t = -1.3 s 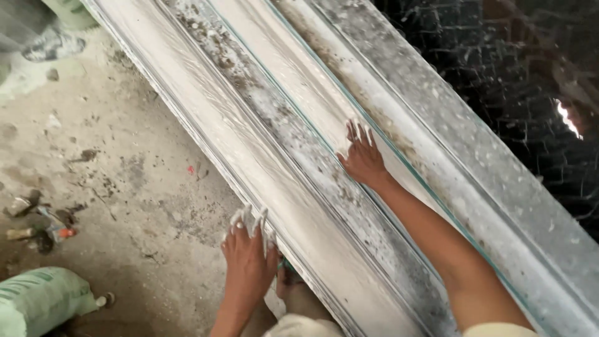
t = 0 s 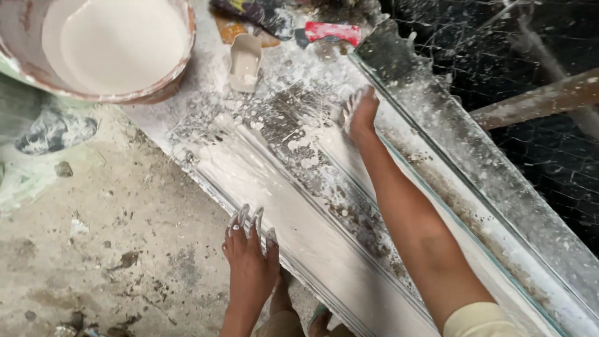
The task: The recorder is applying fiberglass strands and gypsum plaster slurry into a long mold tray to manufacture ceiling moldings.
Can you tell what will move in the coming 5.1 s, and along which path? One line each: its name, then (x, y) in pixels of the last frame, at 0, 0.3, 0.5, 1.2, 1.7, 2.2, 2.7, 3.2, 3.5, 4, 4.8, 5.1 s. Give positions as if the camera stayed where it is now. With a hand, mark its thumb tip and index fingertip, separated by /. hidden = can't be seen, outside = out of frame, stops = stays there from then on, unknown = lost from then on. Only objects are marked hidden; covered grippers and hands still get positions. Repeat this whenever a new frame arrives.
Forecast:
short yellow string: hidden hidden hidden hidden outside hidden (562, 306) (474, 242) (450, 244) (480, 288) (308, 277) (251, 258)
short yellow string: hidden hidden hidden hidden hidden hidden hidden hidden outside outside (420, 197) (371, 156)
left hand: (275, 246)/(256, 211) (297, 217)/(282, 196) (343, 204)/(341, 174) (475, 301)/(491, 279) (445, 276)/(457, 261) (516, 312)/(544, 293) (554, 309)/(555, 289) (461, 261)/(460, 248) (443, 255)/(443, 244) (465, 302)/(466, 288) (311, 289)/(307, 273) (245, 273)/(242, 260)
right hand: (371, 83)/(359, 93) (404, 153)/(403, 146) (481, 216)/(489, 213) outside outside unknown

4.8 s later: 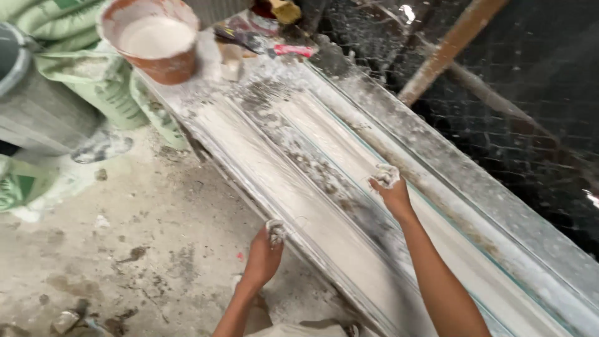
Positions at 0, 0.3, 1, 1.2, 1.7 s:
short yellow string: (279, 231) (235, 211) (209, 160) (212, 134) (239, 128)
short yellow string: (376, 177) (339, 147) (323, 113) hidden hidden
left hand: (280, 241)/(279, 229) (229, 221)/(228, 212) (216, 161)/(213, 155) (218, 139)/(218, 135) (234, 127)/(233, 113)
right hand: (370, 180)/(377, 170) (337, 144)/(342, 143) (320, 118)/(325, 116) (291, 119)/(293, 116) (238, 138)/(242, 135)

